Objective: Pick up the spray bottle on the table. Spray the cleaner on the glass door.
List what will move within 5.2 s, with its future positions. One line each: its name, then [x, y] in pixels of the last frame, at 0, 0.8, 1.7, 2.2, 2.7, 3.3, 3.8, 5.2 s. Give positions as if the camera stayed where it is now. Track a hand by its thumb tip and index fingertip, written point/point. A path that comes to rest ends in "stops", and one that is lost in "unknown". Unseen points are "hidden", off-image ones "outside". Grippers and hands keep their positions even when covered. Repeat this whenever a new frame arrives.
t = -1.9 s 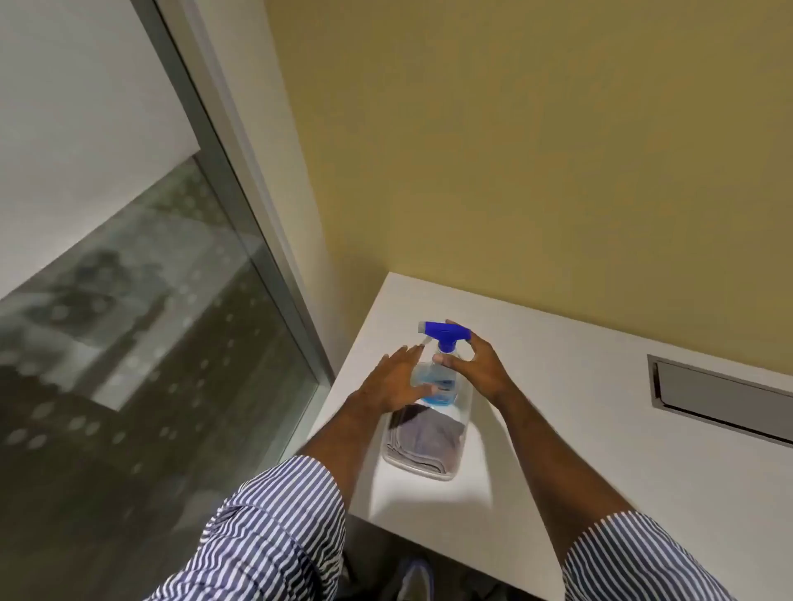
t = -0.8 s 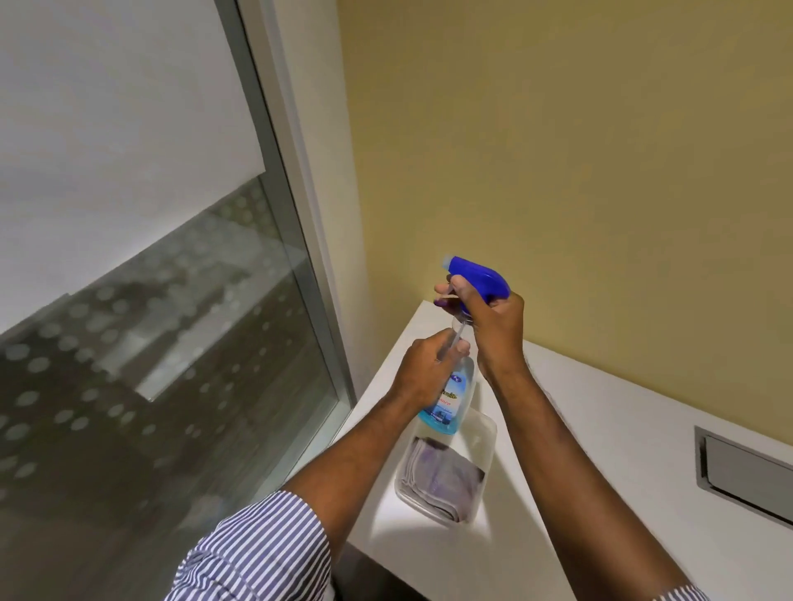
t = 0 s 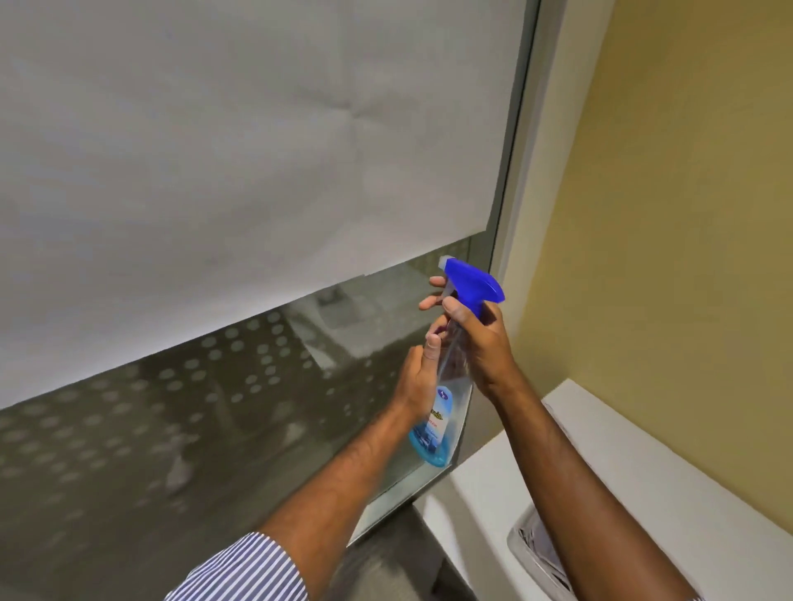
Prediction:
clear spray bottle with blue trigger head: [454, 368] outside hidden hidden hidden hidden hidden hidden
left hand: [438, 327]/[463, 343] outside unknown
right hand: [445, 297]/[437, 282] outside unknown

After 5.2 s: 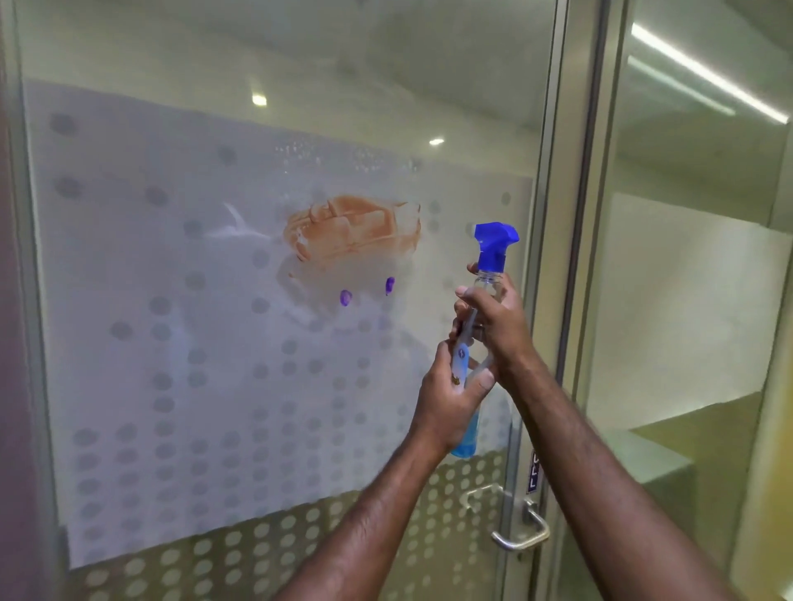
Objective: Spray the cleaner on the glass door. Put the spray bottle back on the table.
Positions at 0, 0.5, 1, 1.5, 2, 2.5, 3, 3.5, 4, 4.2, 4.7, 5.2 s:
clear spray bottle with blue trigger head: [476, 343] [549, 407] [697, 452] outside outside outside outside outside outside outside outside outside
left hand: [494, 364]/[473, 334] [567, 417]/[541, 383] [700, 456]/[684, 435] outside outside outside outside outside outside outside outside outside
right hand: [459, 291]/[466, 273] [531, 356]/[535, 337] [673, 408]/[674, 382] outside outside outside outside outside outside outside outside outside

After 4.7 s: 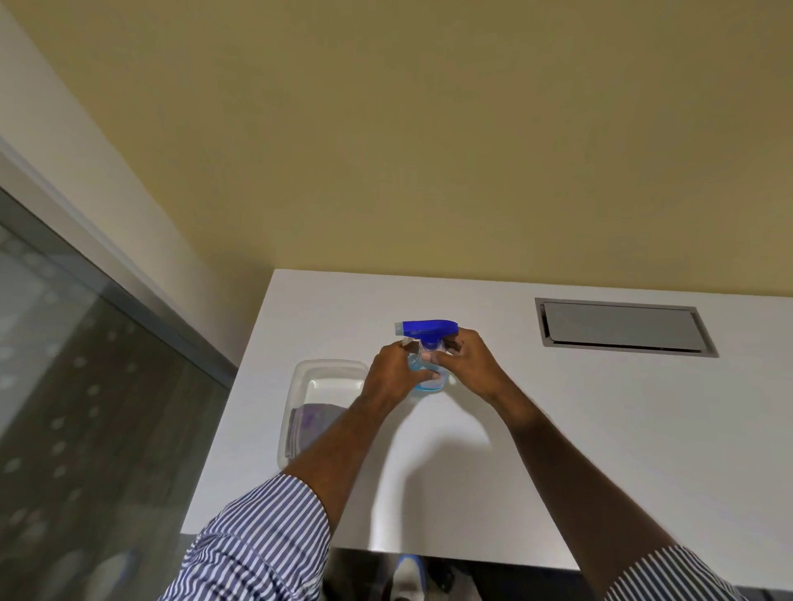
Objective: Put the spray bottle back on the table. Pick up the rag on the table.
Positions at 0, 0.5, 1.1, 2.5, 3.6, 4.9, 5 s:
folded grey-purple rag: [315, 426] [315, 426] [315, 426] [327, 434] [323, 437] [279, 422] [260, 420]
left hand: [440, 373]/[421, 357] [434, 378]/[418, 357] [414, 372]/[407, 340] [309, 423]/[291, 422] [307, 418]/[296, 421] [243, 420]/[233, 408] [222, 419]/[209, 411]
right hand: [427, 356]/[426, 335] [425, 362]/[424, 344] [435, 357]/[435, 331] [336, 420]/[358, 404] [353, 422]/[345, 428] [303, 412]/[302, 401] [288, 407]/[283, 397]

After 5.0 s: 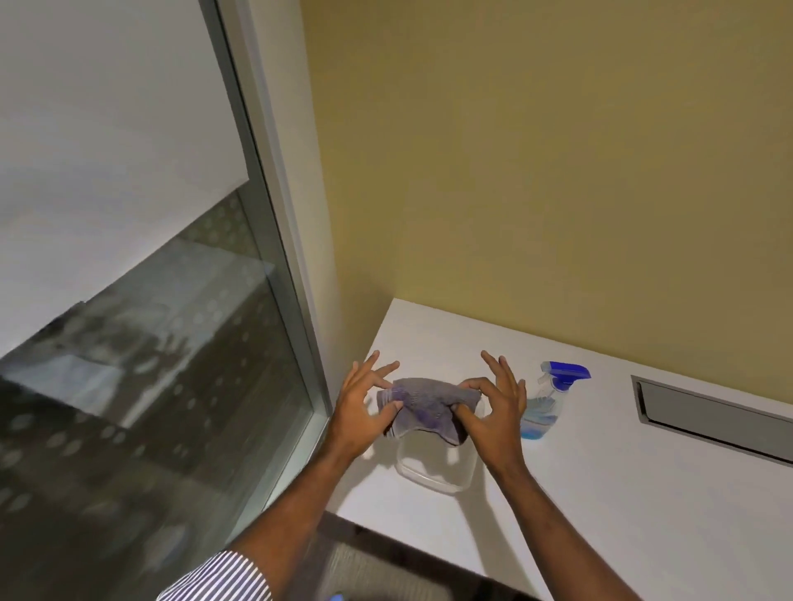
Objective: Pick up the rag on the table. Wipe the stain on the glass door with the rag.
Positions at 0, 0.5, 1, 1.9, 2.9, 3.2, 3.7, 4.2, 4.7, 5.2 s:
folded grey-purple rag: [428, 408] [370, 395] [127, 532] hidden hidden hidden hidden hidden hidden hidden
left hand: [399, 400]/[392, 391] [322, 407]/[312, 398] outside unknown
right hand: [457, 402]/[457, 392] [405, 377]/[402, 365] [223, 455]/[188, 446] unknown

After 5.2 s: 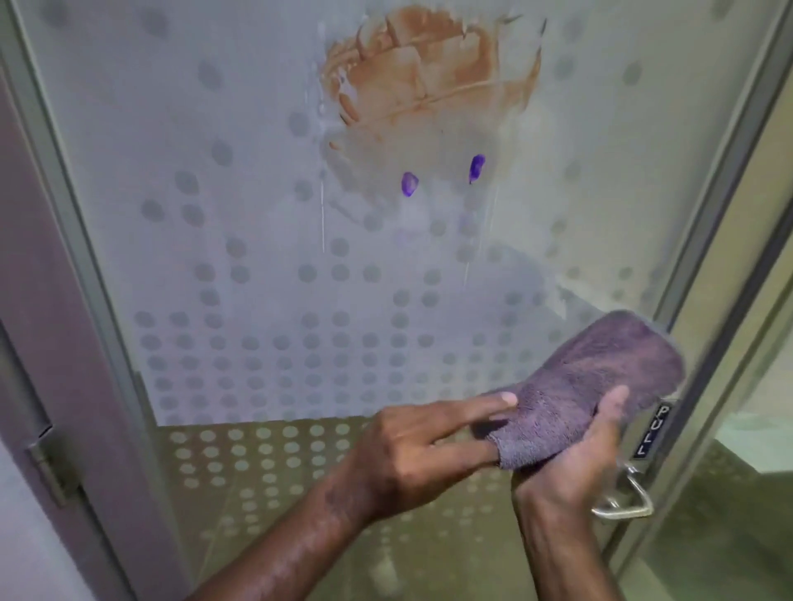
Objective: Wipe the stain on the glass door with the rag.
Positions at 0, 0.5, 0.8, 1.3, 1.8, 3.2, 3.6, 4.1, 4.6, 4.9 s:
folded grey-purple rag: [582, 390] [557, 293] [479, 278] [306, 256] [304, 252] [522, 250] [320, 225] [532, 186] [312, 73] [468, 157]
left hand: [480, 442]/[488, 440] [227, 250]/[201, 196] [196, 205]/[157, 144] [197, 203]/[162, 136] [191, 202]/[162, 141] [195, 211]/[163, 142] stops
right hand: [620, 387]/[557, 358] [533, 288]/[595, 267] [446, 274]/[506, 245] [243, 282]/[255, 227] [254, 277]/[250, 220] [497, 252]/[524, 190] [292, 248]/[265, 195] [511, 184]/[542, 115] [267, 118]/[240, 50] [446, 167]/[437, 96]

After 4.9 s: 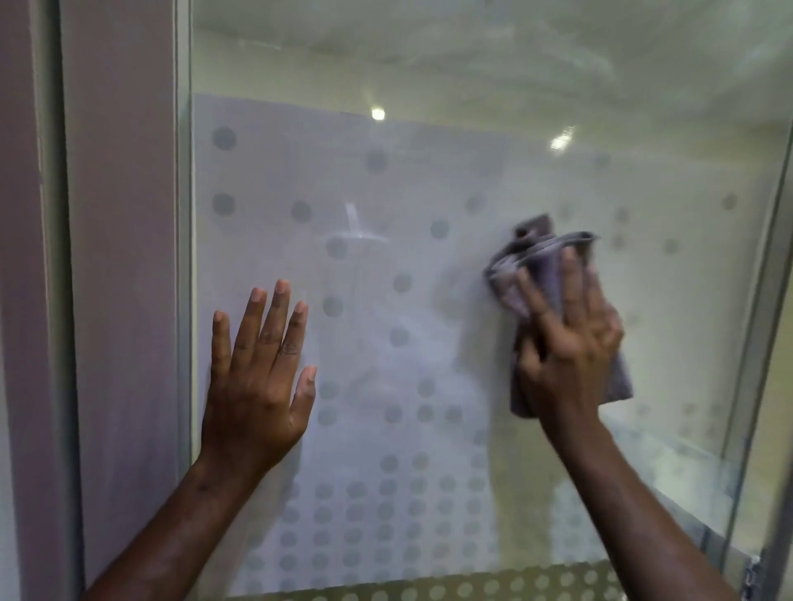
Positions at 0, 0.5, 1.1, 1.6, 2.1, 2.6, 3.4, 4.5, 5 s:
folded grey-purple rag: [558, 316] [494, 303] [505, 299] [661, 284] [472, 160] [496, 185] [594, 187] [399, 214] [419, 344]
right hand: [533, 321]/[528, 268] [458, 320]/[444, 276] [455, 311]/[460, 263] [632, 292]/[665, 228] [422, 165]/[406, 107] [471, 202]/[441, 152] [564, 213]/[550, 146] [387, 248]/[337, 225] [395, 386]/[356, 374]

